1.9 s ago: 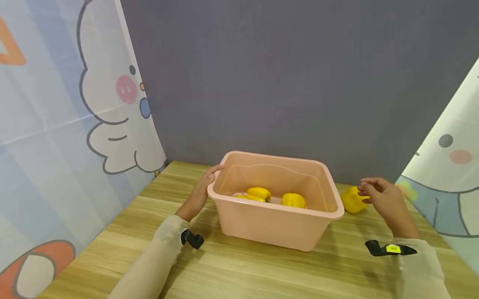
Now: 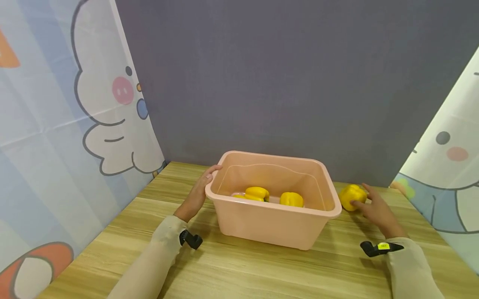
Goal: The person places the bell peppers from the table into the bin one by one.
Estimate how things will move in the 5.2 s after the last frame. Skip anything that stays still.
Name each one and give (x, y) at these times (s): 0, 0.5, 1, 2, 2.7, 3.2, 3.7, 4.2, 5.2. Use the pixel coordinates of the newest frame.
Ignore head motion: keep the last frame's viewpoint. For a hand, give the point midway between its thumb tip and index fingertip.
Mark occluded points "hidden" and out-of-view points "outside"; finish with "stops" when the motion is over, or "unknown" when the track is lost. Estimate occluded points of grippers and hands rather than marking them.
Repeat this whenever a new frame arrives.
yellow bell pepper: (352, 198) (352, 198) (353, 199) (353, 200) (354, 199) (355, 198) (355, 195) (355, 192) (359, 187)
right hand: (364, 194) (360, 196) (360, 197) (360, 197) (364, 195) (368, 194) (368, 193) (370, 190) (375, 185)

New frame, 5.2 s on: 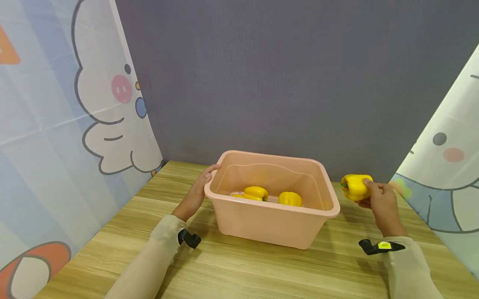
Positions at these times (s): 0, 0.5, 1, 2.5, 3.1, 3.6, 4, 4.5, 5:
yellow bell pepper: (357, 187) (359, 183) (359, 179) (355, 170) (348, 168) (340, 167) (333, 171) (329, 172) (324, 174)
right hand: (373, 185) (377, 182) (377, 178) (374, 167) (368, 164) (359, 164) (350, 165) (345, 166) (338, 166)

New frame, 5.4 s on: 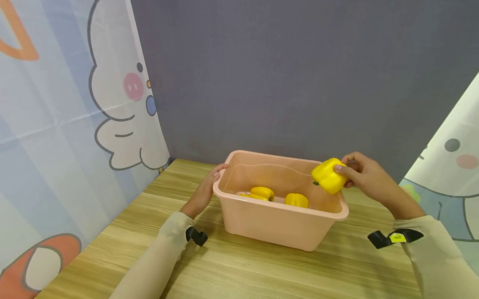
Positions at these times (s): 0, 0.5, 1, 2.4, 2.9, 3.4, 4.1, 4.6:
yellow bell pepper: (330, 175) (327, 172) (323, 172) (305, 168) (300, 167) (294, 168) (286, 171) (279, 172)
right hand: (343, 169) (339, 164) (334, 165) (311, 158) (306, 157) (298, 158) (290, 162) (280, 163)

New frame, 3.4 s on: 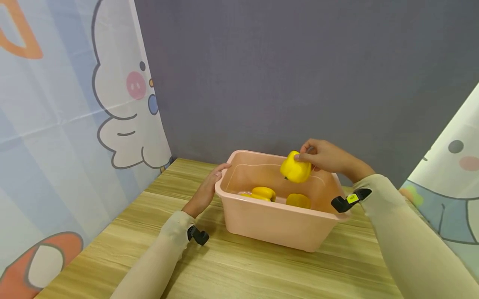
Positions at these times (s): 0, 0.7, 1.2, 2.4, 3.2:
yellow bell pepper: (296, 168) (288, 171) (280, 172) (265, 193) (265, 193)
right hand: (300, 158) (292, 162) (282, 163) (306, 163) (335, 167)

